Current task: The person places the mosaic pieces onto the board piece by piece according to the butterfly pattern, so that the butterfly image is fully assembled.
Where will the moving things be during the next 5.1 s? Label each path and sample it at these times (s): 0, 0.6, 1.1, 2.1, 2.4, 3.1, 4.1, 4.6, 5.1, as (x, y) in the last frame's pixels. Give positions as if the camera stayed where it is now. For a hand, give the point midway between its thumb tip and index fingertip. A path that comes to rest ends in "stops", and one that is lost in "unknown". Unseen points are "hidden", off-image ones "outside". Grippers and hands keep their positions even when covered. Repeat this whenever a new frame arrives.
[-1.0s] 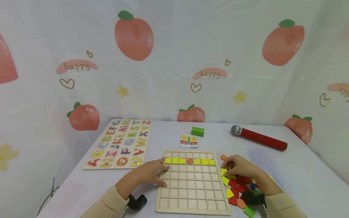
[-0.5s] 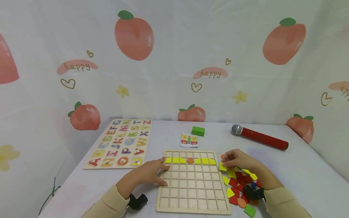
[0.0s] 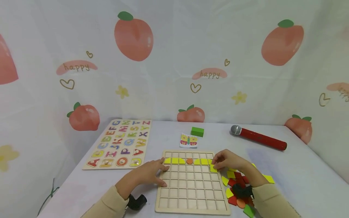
orange round tile: (223, 157) (223, 157) (223, 157) (221, 157) (212, 158) (205, 168) stops
right hand: (211, 167) (213, 167) (229, 156) (219, 156) (211, 158) (204, 167) (228, 166) (232, 170) (229, 168)

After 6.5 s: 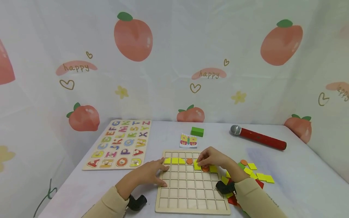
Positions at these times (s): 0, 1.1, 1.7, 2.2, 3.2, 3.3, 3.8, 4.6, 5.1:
green square tile: (242, 166) (242, 166) (241, 166) (239, 165) (225, 160) (222, 159) (202, 157) (190, 167) (190, 168)
right hand: (196, 165) (223, 160) (240, 165) (239, 168) (224, 160) (221, 158) (200, 156) (189, 166) (190, 167)

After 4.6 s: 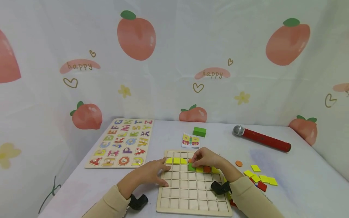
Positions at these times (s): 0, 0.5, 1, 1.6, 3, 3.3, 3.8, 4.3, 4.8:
yellow square tile: (249, 173) (249, 173) (249, 173) (249, 173) (245, 174) (242, 170) (219, 162) (197, 161) (184, 165)
right hand: (191, 166) (192, 167) (215, 163) (242, 168) (245, 172) (242, 169) (218, 161) (196, 159) (183, 164)

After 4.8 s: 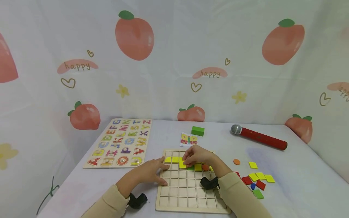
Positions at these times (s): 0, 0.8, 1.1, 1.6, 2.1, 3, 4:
orange round tile: (236, 162) (236, 162) (236, 162) (236, 162) (236, 162) (236, 162) (229, 158)
right hand: (181, 163) (181, 166) (182, 167) (184, 164) (210, 155) (233, 162) (226, 156)

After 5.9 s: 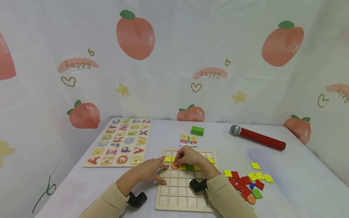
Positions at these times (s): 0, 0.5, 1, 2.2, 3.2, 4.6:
yellow square tile: (268, 179) (268, 179) hidden (268, 178) (263, 174) (177, 159)
right hand: (173, 165) (181, 162) (216, 157) (269, 176) (263, 172) (176, 159)

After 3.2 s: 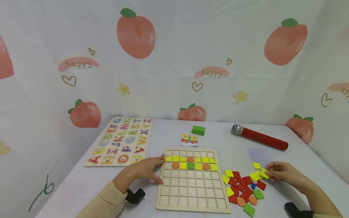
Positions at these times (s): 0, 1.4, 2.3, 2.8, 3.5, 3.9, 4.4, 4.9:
yellow square tile: (264, 174) (177, 159) (168, 165) stops
right hand: (264, 173) (177, 159) (166, 165) (167, 164) (198, 162) (215, 169) (222, 178) (223, 179)

